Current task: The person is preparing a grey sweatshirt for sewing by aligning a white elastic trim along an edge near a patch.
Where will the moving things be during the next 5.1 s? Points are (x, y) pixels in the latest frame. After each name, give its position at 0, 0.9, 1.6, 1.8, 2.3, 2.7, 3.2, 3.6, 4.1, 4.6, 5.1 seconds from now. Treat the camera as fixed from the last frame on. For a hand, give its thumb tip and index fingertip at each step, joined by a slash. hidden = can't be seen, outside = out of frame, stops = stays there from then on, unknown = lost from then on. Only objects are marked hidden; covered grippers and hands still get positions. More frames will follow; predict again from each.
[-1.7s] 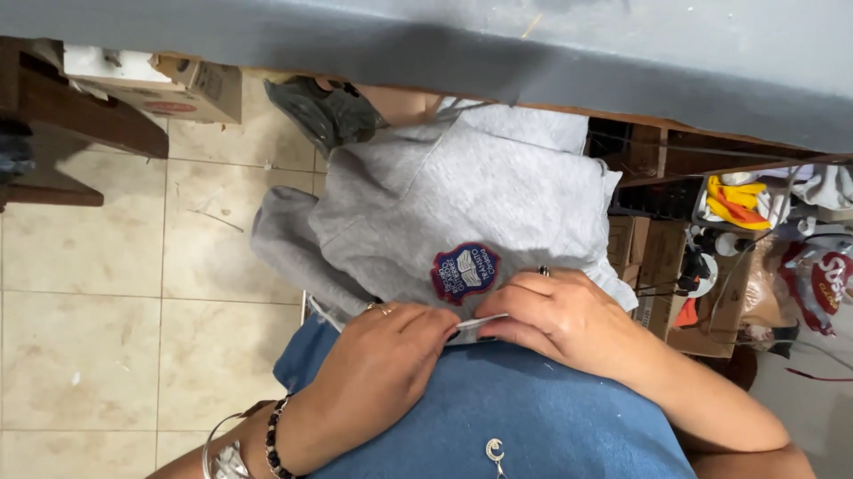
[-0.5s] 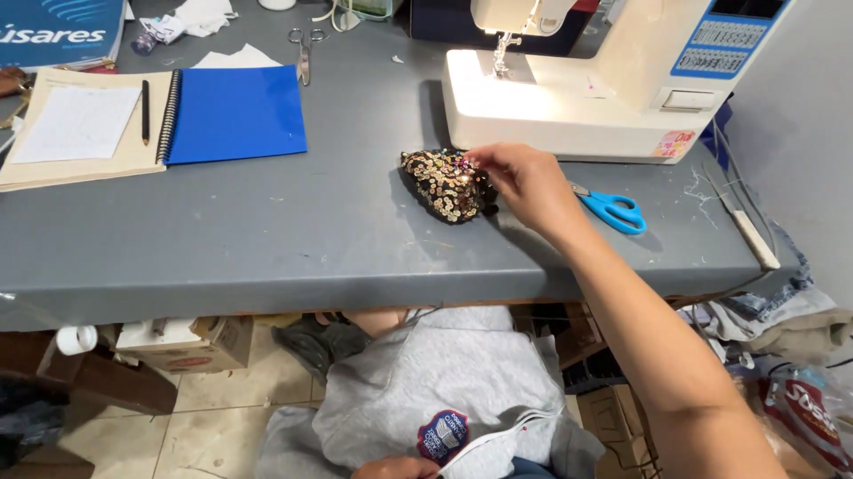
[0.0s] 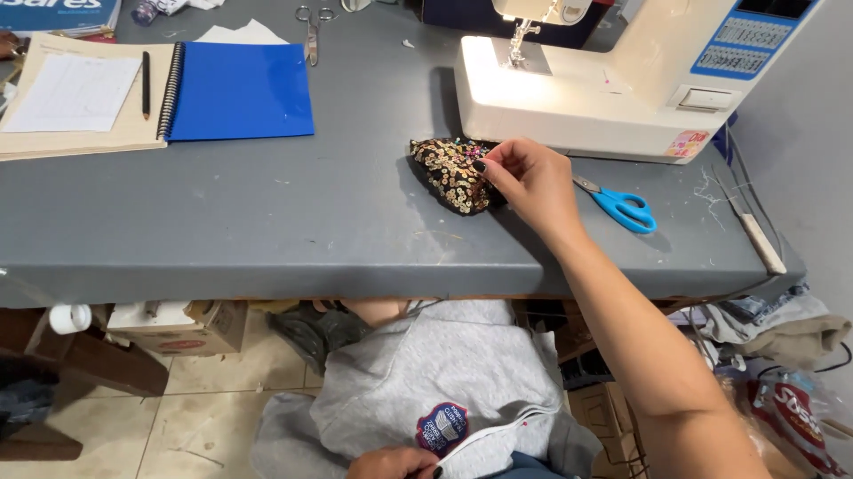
grey sweatshirt with patch: (437, 386) (432, 383) (402, 381) (401, 381) (414, 381) (424, 381) (421, 384) (415, 380) (412, 383) stops
black and gold sequined pincushion: (456, 174) (449, 191) hidden hidden hidden hidden hidden hidden hidden hidden hidden
sewing pin: (477, 160) (503, 179) (449, 471) (463, 467) hidden hidden hidden hidden hidden hidden (442, 462)
left hand: (435, 472)/(438, 464) (431, 475)/(438, 466) (425, 476)/(433, 465) (423, 477)/(431, 466) outside/(406, 465) outside/(417, 469) outside/(433, 464) outside/(417, 457) outside/(411, 477) outside outside
right hand: (488, 163)/(490, 169) (523, 170)/(518, 172) outside/(471, 478) (483, 478)/(488, 471) (503, 403)/(505, 406) (519, 415)/(520, 411) (512, 421)/(515, 414) (467, 430)/(468, 429) (453, 446)/(453, 440) (456, 439)/(457, 431) (453, 461)/(452, 454)

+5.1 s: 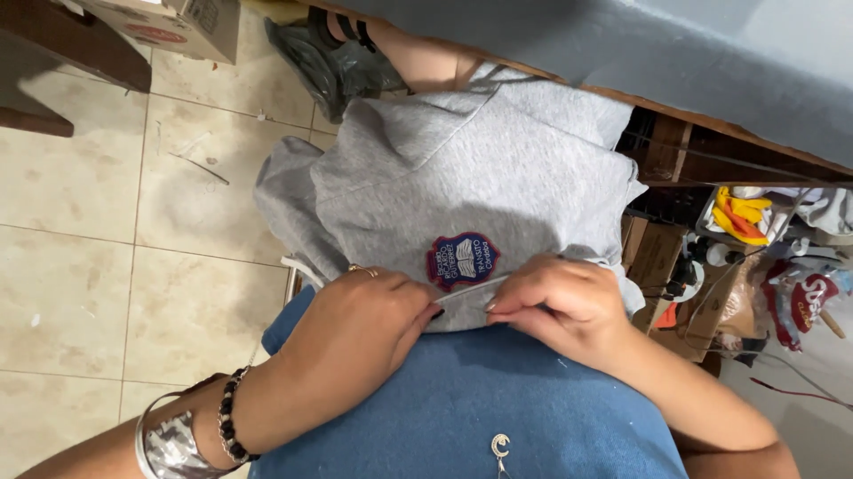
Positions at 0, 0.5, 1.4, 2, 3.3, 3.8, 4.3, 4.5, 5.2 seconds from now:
grey sweatshirt with patch: (456, 200) (451, 201) (456, 198) (454, 200) (464, 200) (532, 215) (497, 215) (501, 203) (722, 289)
sewing pin: (482, 313) (459, 315) (452, 318) hidden hidden hidden hidden hidden hidden
left hand: (435, 314)/(419, 318) (433, 312)/(437, 308) (432, 321)/(439, 318) (426, 321)/(447, 315) (443, 326)/(453, 313) (386, 306)/(414, 305) (348, 321)/(357, 307) (497, 270)/(510, 266) outside
right hand: (497, 317)/(497, 308) (476, 322)/(475, 312) (461, 334)/(461, 318) (475, 327)/(470, 318) (469, 328)/(471, 322) (667, 268)/(659, 243) (650, 252)/(657, 225) (646, 236)/(644, 227) (852, 330)/outside

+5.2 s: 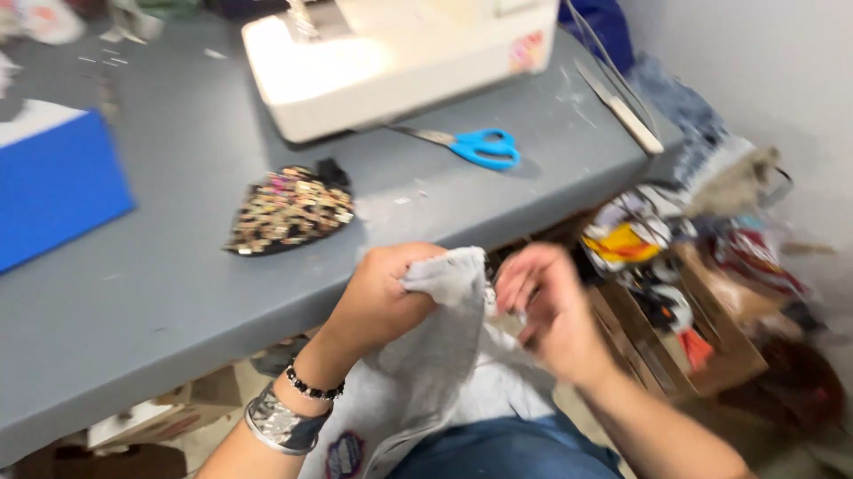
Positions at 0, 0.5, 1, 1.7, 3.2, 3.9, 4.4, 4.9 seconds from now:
grey sweatshirt with patch: (424, 373) (322, 376) (380, 427) (342, 428) (358, 409) (359, 412) (362, 410) (358, 416)
left hand: (446, 294)/(461, 275) (218, 261)/(232, 198) (332, 467)/(333, 427) outside/(351, 438) (381, 431)/(378, 420) (381, 448)/(385, 440) (401, 471)/(396, 434) (390, 465)/(398, 450)
right hand: (506, 340)/(510, 271) (338, 371)/(335, 367) (507, 369)/(500, 334) (376, 456)/(362, 433) (408, 433)/(402, 412) (401, 458)/(396, 443) (405, 465)/(400, 443) (417, 468)/(407, 438)

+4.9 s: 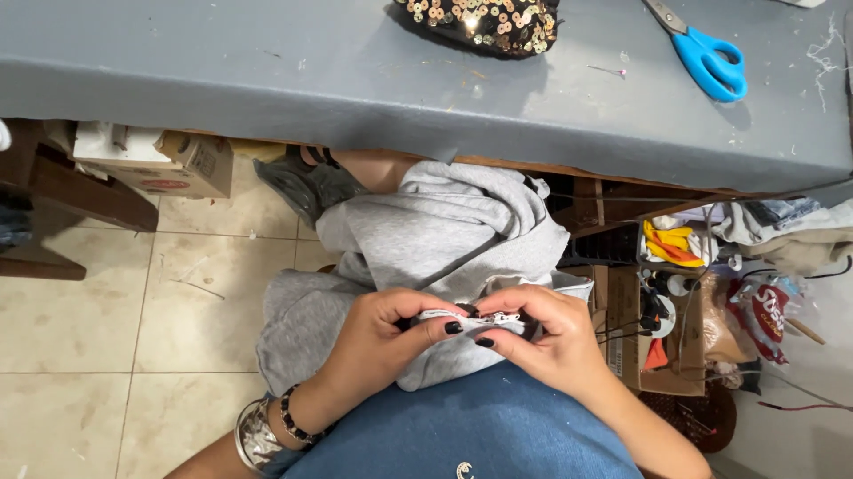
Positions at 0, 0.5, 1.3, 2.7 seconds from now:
left hand: (456, 323)/(465, 314) (460, 351)/(473, 340) (460, 344)/(466, 328) (457, 330)/(463, 306)
right hand: (477, 338)/(479, 307) (511, 340)/(510, 320) (527, 329)/(530, 330) (480, 341)/(479, 305)

